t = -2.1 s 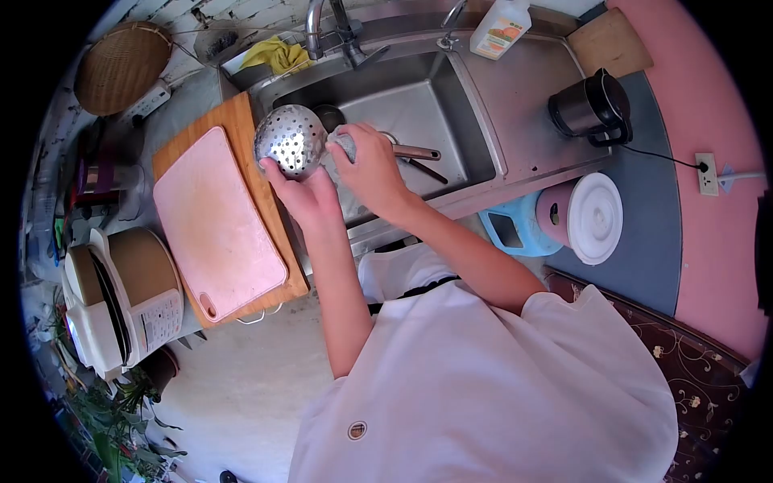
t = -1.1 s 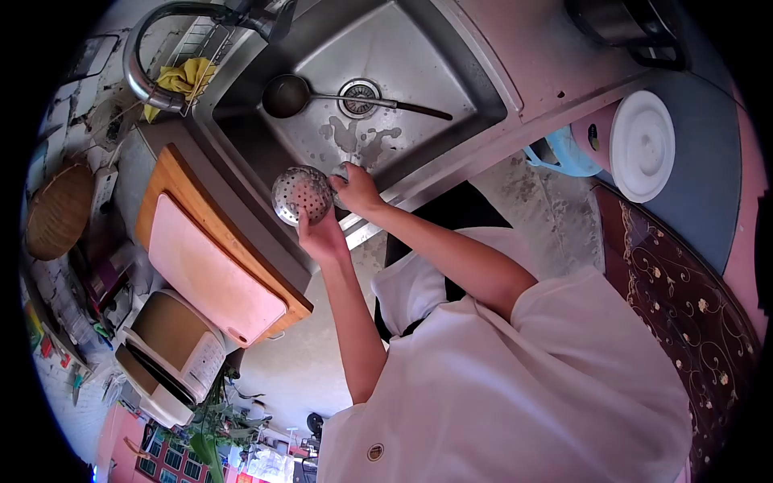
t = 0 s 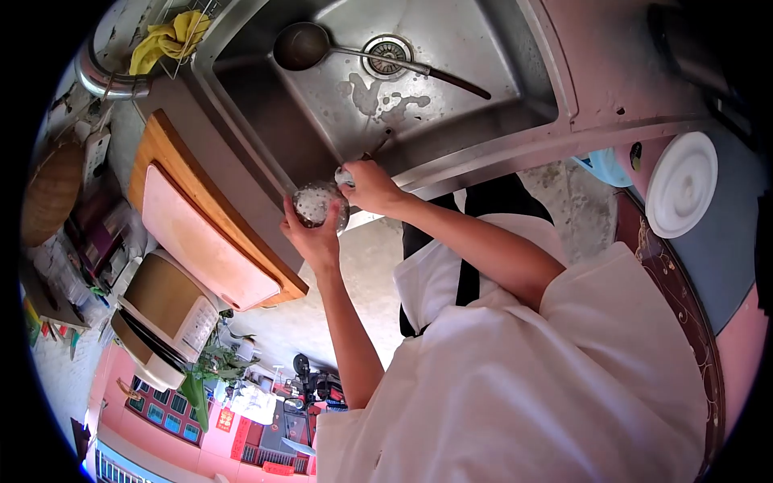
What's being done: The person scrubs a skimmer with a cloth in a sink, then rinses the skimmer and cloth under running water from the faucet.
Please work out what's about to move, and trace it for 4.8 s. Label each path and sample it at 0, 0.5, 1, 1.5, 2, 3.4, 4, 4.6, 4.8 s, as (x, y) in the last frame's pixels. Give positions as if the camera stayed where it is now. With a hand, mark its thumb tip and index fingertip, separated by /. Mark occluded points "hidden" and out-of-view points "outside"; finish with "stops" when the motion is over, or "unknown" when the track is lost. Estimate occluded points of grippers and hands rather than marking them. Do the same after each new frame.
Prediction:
perforated steel skimmer: (319, 204) (316, 197) (316, 193) (318, 191) (323, 188) (322, 178) (319, 185) (289, 211) (292, 229)
grey mesh dishcloth: (344, 178) (346, 171) (344, 170) (348, 168) (352, 161) (337, 148) (339, 157) (406, 105) (384, 124)
left hand: (335, 200)/(285, 196) (335, 194)/(283, 186) (337, 191)/(284, 182) (340, 190)/(286, 179) (343, 188)/(289, 175) (342, 180)/(294, 161) (337, 185)/(290, 172) (253, 238)/(254, 211) (255, 264)/(251, 230)
right hand: (342, 185)/(345, 173) (343, 183)/(350, 177) (347, 179)/(354, 172) (344, 179)/(355, 173) (347, 171)/(359, 166) (333, 155)/(337, 142) (334, 168)/(336, 151) (390, 113)/(393, 77) (359, 127)/(359, 90)

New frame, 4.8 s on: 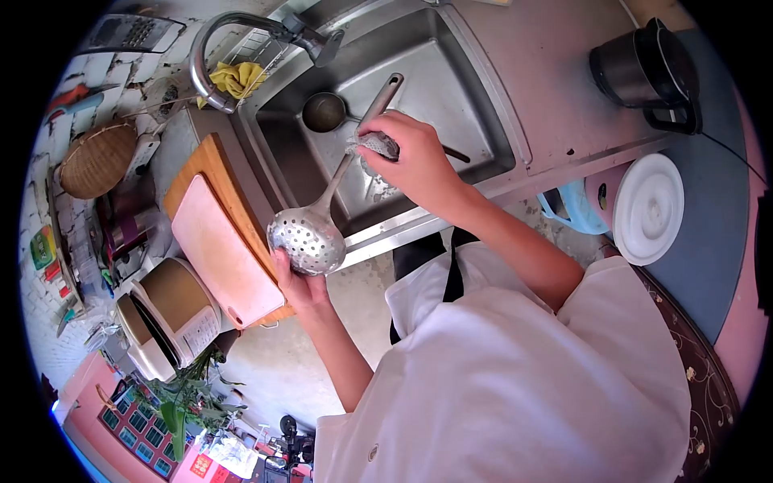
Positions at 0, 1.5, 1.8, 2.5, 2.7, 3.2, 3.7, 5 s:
perforated steel skimmer: (308, 234) (300, 214) (319, 218) (316, 189) (315, 184) (318, 188) (309, 153) (290, 173)
grey mesh dishcloth: (376, 150) (352, 187) (362, 185) (346, 175) (335, 169) (322, 169) (325, 185) (318, 202)
left hand: (276, 254)/(277, 232) (278, 251)/(276, 212) (329, 240)/(316, 221) (341, 197)/(326, 205) (331, 193)/(318, 203) (332, 192)/(320, 200) (324, 187)/(320, 182) (326, 189)/(315, 201)
right hand: (363, 150)/(364, 131) (323, 208)/(329, 188) (338, 215)/(343, 188) (339, 191)/(329, 166) (330, 191)/(317, 168) (319, 178)/(309, 158) (315, 194)/(309, 174) (314, 209)/(307, 191)

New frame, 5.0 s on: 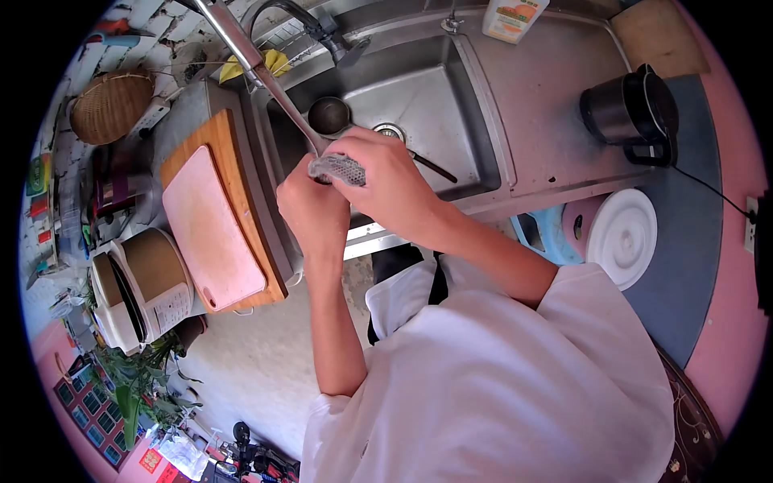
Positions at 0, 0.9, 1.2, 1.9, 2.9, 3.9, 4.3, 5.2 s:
perforated steel skimmer: (314, 145) (333, 166) (325, 168) (334, 172) (295, 163) (293, 171) (309, 167) (317, 172)
grey mesh dishcloth: (338, 170) (357, 127) (383, 143) (353, 148) (337, 136) (339, 131) (324, 144) (306, 138)
left hand: (343, 165)/(330, 174) (356, 170)/(340, 184) (350, 167)/(336, 180) (350, 174)/(338, 183) (319, 167)/(301, 188) (317, 173)/(301, 188) (326, 169)/(310, 184) (341, 172)/(321, 189)
right hand: (334, 176)/(331, 159) (348, 132)/(352, 115) (366, 148)/(374, 127) (350, 159)/(346, 134) (326, 125)/(317, 120) (322, 128)/(326, 131) (316, 154)/(307, 133) (290, 142)/(297, 126)

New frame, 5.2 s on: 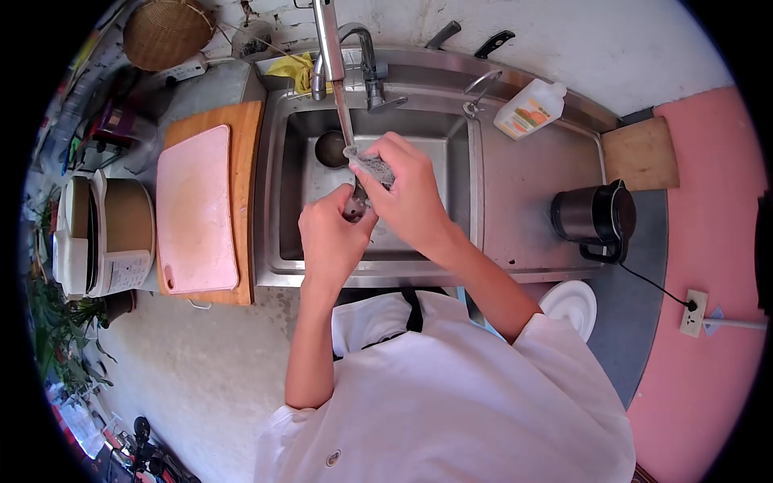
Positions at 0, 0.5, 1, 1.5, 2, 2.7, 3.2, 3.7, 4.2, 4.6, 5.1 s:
perforated steel skimmer: (358, 198) (378, 199) (357, 189) (361, 151) (330, 177) (381, 253) (352, 233) (391, 150) hidden hidden hidden
grey mesh dishcloth: (372, 168) (385, 112) (415, 194) (377, 185) (301, 155) (267, 189) (350, 173) hidden hidden hidden hidden
left hand: (377, 206)/(355, 213) (392, 216)/(370, 219) (371, 210)/(363, 193) (317, 143)/(331, 118) (333, 172)/(344, 155) (365, 204)/(373, 178) (326, 179)/(351, 177) (379, 179)/(382, 173) unknown
right hand: (358, 165)/(368, 155) (368, 118)/(380, 107) (396, 216)/(399, 184) (376, 202)/(367, 192) (294, 162)/(289, 135) (278, 202)/(262, 186) (343, 159)/(348, 153) (189, 255)/(195, 256) (190, 316)/(189, 322) (198, 312)/(198, 317) (214, 311)/(212, 320)

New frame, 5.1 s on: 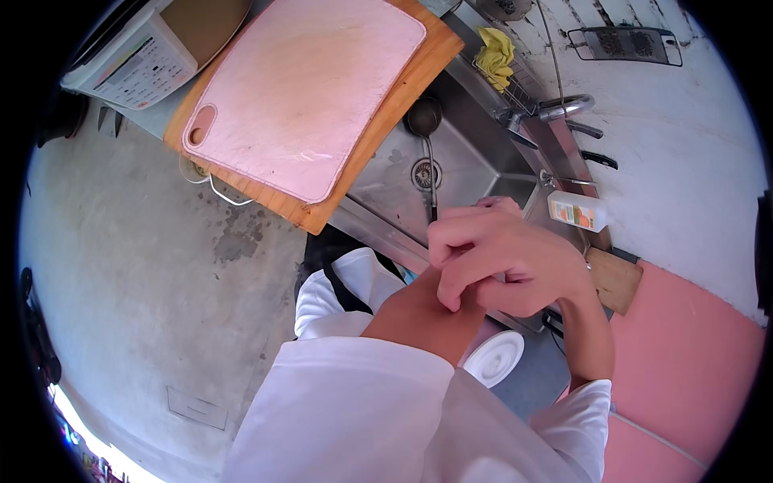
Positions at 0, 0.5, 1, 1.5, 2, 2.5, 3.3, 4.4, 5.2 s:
perforated steel skimmer: hidden hidden hidden hidden (482, 229) (491, 219) (482, 210) (459, 234) (480, 257)
grey mesh dishcloth: hidden hidden hidden hidden (505, 201) (553, 209) (530, 194) (511, 186) (547, 214)
right hand: (474, 286)/(462, 295) (477, 292)/(461, 301) (487, 297)/(462, 304) (493, 303)/(451, 316) (527, 216)/(538, 202) (555, 209)/(551, 204) (530, 200)/(537, 194) (522, 176)/(514, 171) (558, 210)/(550, 203)

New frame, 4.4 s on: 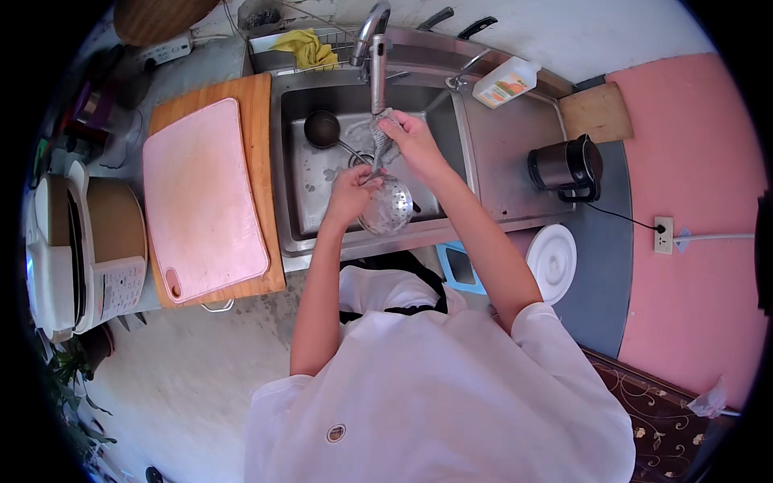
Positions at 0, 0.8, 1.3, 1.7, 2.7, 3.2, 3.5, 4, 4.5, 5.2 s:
perforated steel skimmer: (385, 203) (413, 207) (450, 196) (446, 186) (471, 189) (470, 199) (474, 207) (447, 206) (418, 213) (397, 180)
grey mesh dishcloth: (378, 136) (433, 126) (461, 131) (434, 127) (490, 119) (505, 101) (507, 90) (491, 95) (463, 85) (417, 82)
left hand: (379, 184)/(381, 178) (406, 180)/(402, 167) (446, 170)/(443, 164) (437, 158)/(432, 154) (466, 163)/(461, 159) (463, 172)/(457, 167) (464, 182)/(459, 175) (438, 184)/(432, 175) (406, 189)/(404, 184) (378, 156)/(376, 147)
right hand: (377, 122)/(371, 124) (438, 113)/(428, 114) (471, 117)/(459, 122) (451, 112)/(440, 121) (505, 104)/(488, 102) (521, 85)/(500, 81) (521, 75)/(501, 70) (499, 71)/(484, 78) (474, 70)/(455, 76) (419, 74)/(411, 66)

